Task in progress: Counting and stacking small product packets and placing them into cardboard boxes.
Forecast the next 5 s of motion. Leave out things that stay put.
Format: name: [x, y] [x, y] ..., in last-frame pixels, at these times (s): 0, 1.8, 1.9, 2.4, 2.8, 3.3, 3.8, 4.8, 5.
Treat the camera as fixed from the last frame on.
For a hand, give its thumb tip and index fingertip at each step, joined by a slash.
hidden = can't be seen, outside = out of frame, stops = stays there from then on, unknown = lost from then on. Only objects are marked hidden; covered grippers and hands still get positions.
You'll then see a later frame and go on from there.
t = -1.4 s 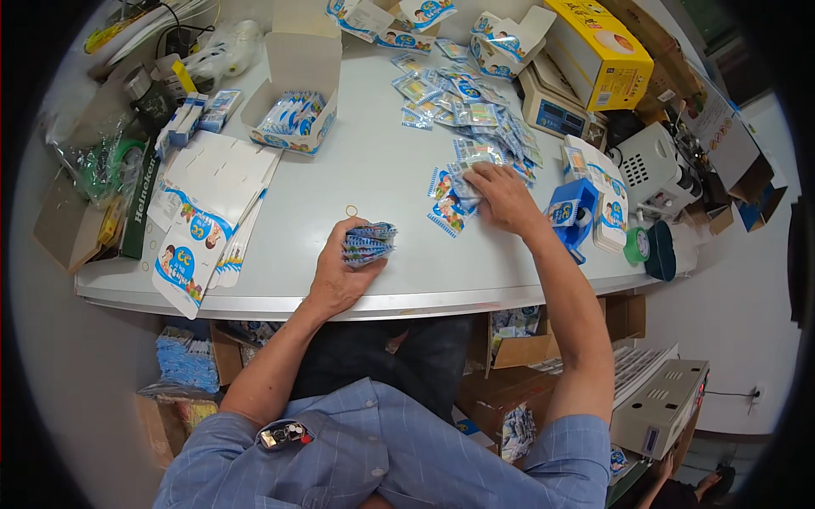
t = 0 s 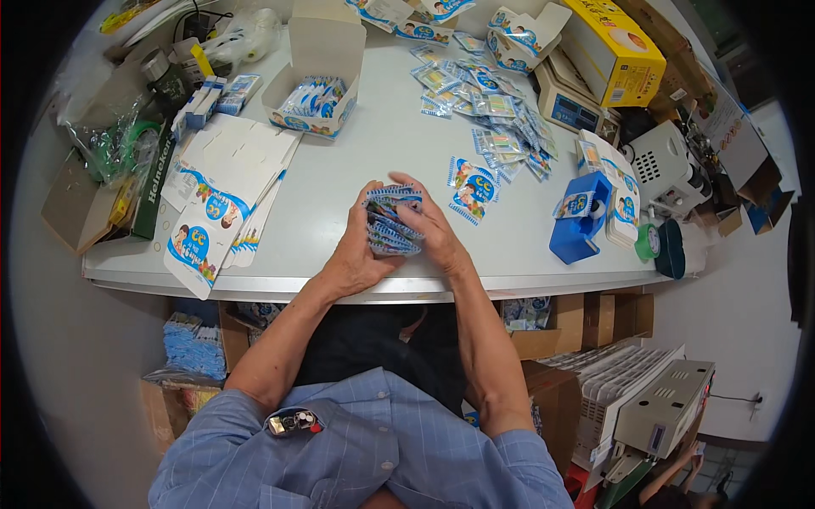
stack of blue packets: [393, 220] [394, 227] [397, 226] [405, 230] [405, 238] [407, 231] stops
pair of blue printed packets: [472, 188] [459, 177] [464, 181] [414, 206] hidden hidden hidden hidden hidden
left hand: [403, 261]/[376, 185] [410, 256]/[388, 196] [410, 255]/[393, 200] [413, 260]/[374, 183] [420, 265]/[393, 203] [419, 259]/[399, 205] unknown
right hand: [401, 212]/[391, 184] [455, 194]/[474, 169] [458, 197]/[473, 179] [411, 205]/[401, 193] [454, 174]/[436, 151] [510, 154]/[495, 137] [494, 146]/[493, 135] [468, 194]/[464, 165] [471, 180]/[465, 160]

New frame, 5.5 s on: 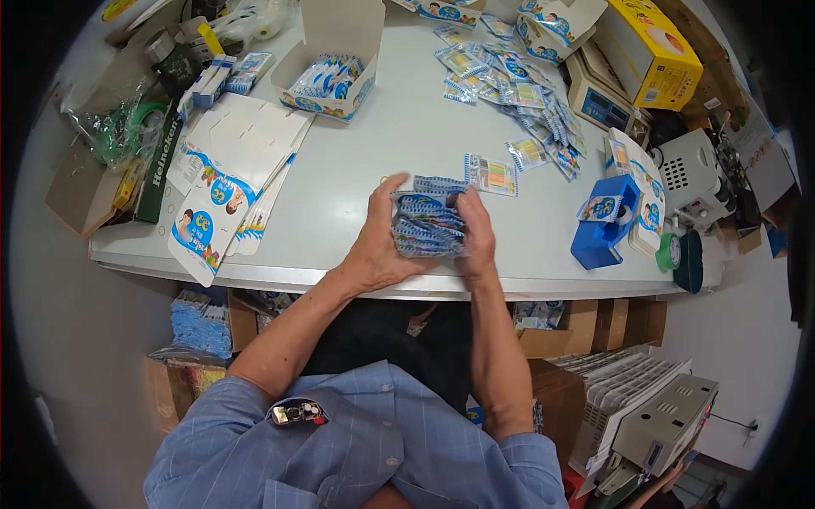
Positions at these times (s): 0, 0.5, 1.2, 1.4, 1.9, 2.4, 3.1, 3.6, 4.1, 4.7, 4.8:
stack of blue packets: [429, 220] [423, 218] [340, 78] [320, 38] [344, 63] hidden hidden hidden hidden hidden hidden
white and blue printed box: [326, 79] [326, 79] [326, 79] [326, 79] [338, 79] [409, 134] [404, 131] [400, 132] [392, 130] [401, 135] [405, 142]
left hand: [433, 265]/[406, 182] [440, 273]/[392, 165] [365, 115]/[339, 52] [336, 58]/[328, 41] [355, 87]/[305, 39] [416, 167]/[369, 77] [414, 132]/[393, 85] [407, 140]/[412, 105] [420, 162]/[419, 127] [358, 104]/[375, 104] [367, 112]/[376, 114]
right hand: [469, 189]/[443, 185] [464, 185]/[422, 160] [447, 181]/[436, 163] [406, 202]/[410, 177] [407, 206]/[407, 187] [391, 191]/[444, 158] [409, 160]/[445, 136] [425, 154]/[445, 129] [419, 165]/[433, 134] [446, 124]/[460, 114] [449, 130]/[460, 117]

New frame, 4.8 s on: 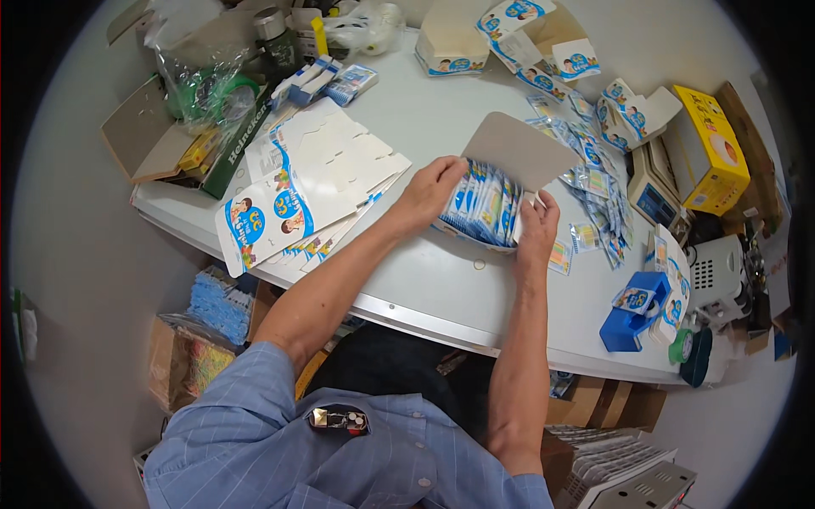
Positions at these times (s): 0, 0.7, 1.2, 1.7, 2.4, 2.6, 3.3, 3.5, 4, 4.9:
white and blue printed box: [485, 201] [488, 217] [483, 225] [485, 220] [491, 214] [490, 214] [488, 217] [487, 216] [506, 221] [513, 222]
left hand: [462, 164]/[465, 166] [450, 177]/[457, 177] [460, 218]/[475, 200] [448, 246]/[482, 235] [455, 253]/[477, 239] [455, 250]/[479, 239] [456, 255]/[477, 238] [452, 254]/[475, 237] [457, 243]/[473, 234] [476, 234]/[489, 227]
right hand: [527, 200]/[536, 189] [534, 212]/[525, 206] [505, 228]/[506, 214] [503, 266]/[485, 243] [484, 267]/[489, 245] [489, 262]/[490, 245] [501, 264]/[498, 249] [500, 266]/[499, 251] [510, 271]/[518, 259] [645, 344]/[639, 340]

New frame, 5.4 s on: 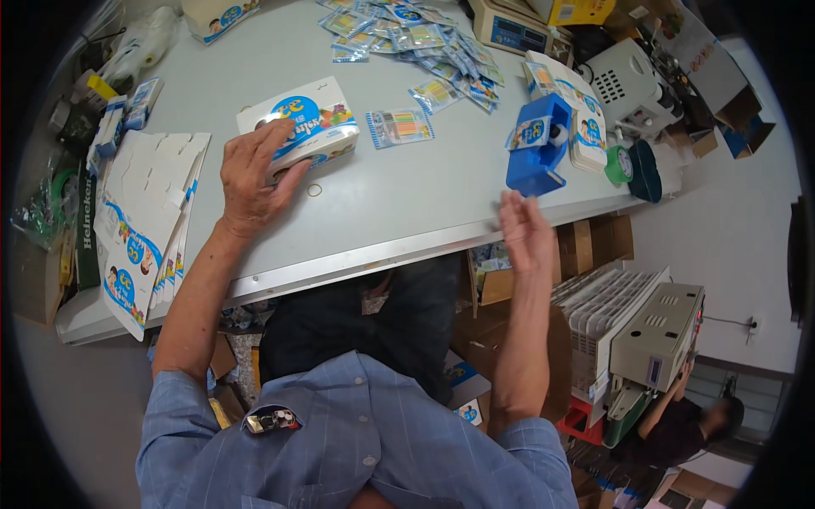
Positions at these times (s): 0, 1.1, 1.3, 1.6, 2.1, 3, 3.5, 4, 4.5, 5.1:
white and blue printed box: [299, 126] [302, 128] [302, 128] [303, 127] [308, 128] [281, 119] [544, 388] [460, 419] [457, 404] [458, 394]
left hand: [298, 163]/[291, 127] [303, 169]/[278, 114] [303, 170]/[278, 114] [303, 168]/[285, 114] [307, 168]/[309, 150] [221, 153]/[209, 115] [244, 115]/[239, 103] [260, 109]/[250, 98] [270, 113]/[256, 101] [255, 115]/[245, 107]
right hand: [528, 199]/[514, 196] [333, 168]/[323, 175] [329, 152]/[317, 160] [329, 160]/[320, 171] [328, 163]/[322, 175] [307, 152]/[290, 81] [546, 396]/[564, 384] [452, 427]/[486, 425] [440, 404]/[472, 386] [427, 375]/[433, 368]

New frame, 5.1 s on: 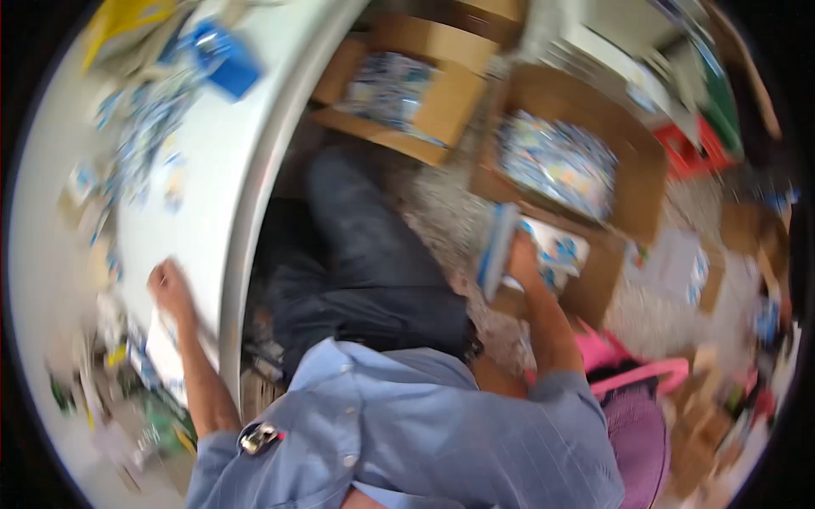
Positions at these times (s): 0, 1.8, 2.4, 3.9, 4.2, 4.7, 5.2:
white and blue printed box: [129, 87] [129, 87] [129, 87] [129, 87] [129, 87] [129, 87] [94, 98]
pile of loose packets: [150, 125] [150, 125] [150, 125] [161, 173] [153, 173] [163, 165] [163, 165]
left hand: [172, 263]/[169, 264] [189, 197]/[181, 196] [188, 196]/[181, 195] [166, 219]/[151, 234] [168, 205]/[157, 213] [176, 204]/[164, 212] [180, 189]/[172, 188]
right hand: [505, 256]/[505, 245] [217, 115]/[232, 77] [231, 70]/[234, 66] [156, 197]/[152, 183] [147, 193]/[158, 185] [126, 111]/[123, 89] [108, 96]/[117, 80]

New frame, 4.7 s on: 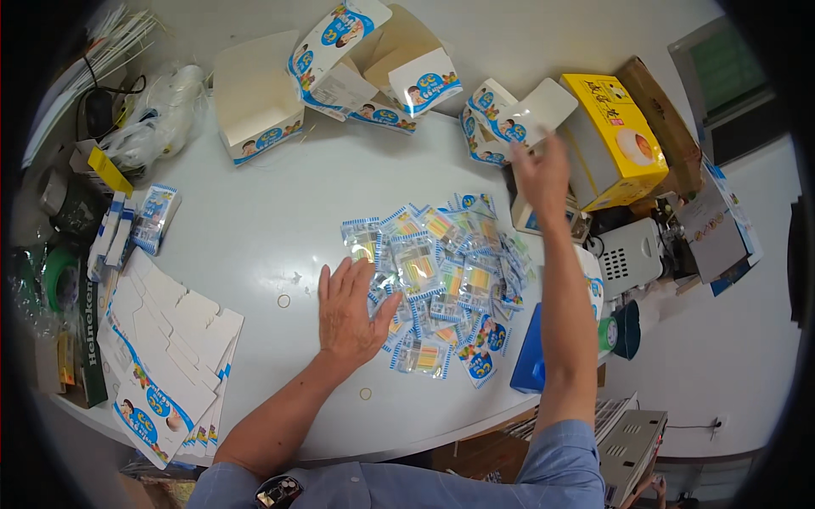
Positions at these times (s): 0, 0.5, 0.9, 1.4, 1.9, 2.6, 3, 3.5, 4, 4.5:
white and blue printed box: [512, 120] [566, 116] [309, 247] [289, 258] stops
small bunch of clear packets: hidden hidden hidden [416, 257] [448, 277] [436, 297] [449, 346] [438, 332] [436, 331] [437, 324]
clear blue-edged packet: hidden hidden hidden hidden hidden hidden [413, 218] [416, 216] [448, 211] [460, 200]
left hand: [395, 299]/[372, 264] [429, 325]/[408, 275] [438, 354]/[435, 314] [411, 313]/[394, 273] [424, 304]/[404, 267] [419, 293]/[437, 292] [454, 354]/[436, 340] [451, 350]/[425, 337] [452, 346]/[430, 333] [446, 341]/[423, 330]
right hand: [509, 150]/[535, 133] [553, 137]/[562, 145] [373, 297]/[369, 271] [415, 283]/[425, 212] [448, 285]/[447, 274] [445, 294]/[432, 279] [399, 269]/[411, 225] [415, 216]/[439, 191] [446, 207]/[455, 194] [452, 199]/[455, 204]

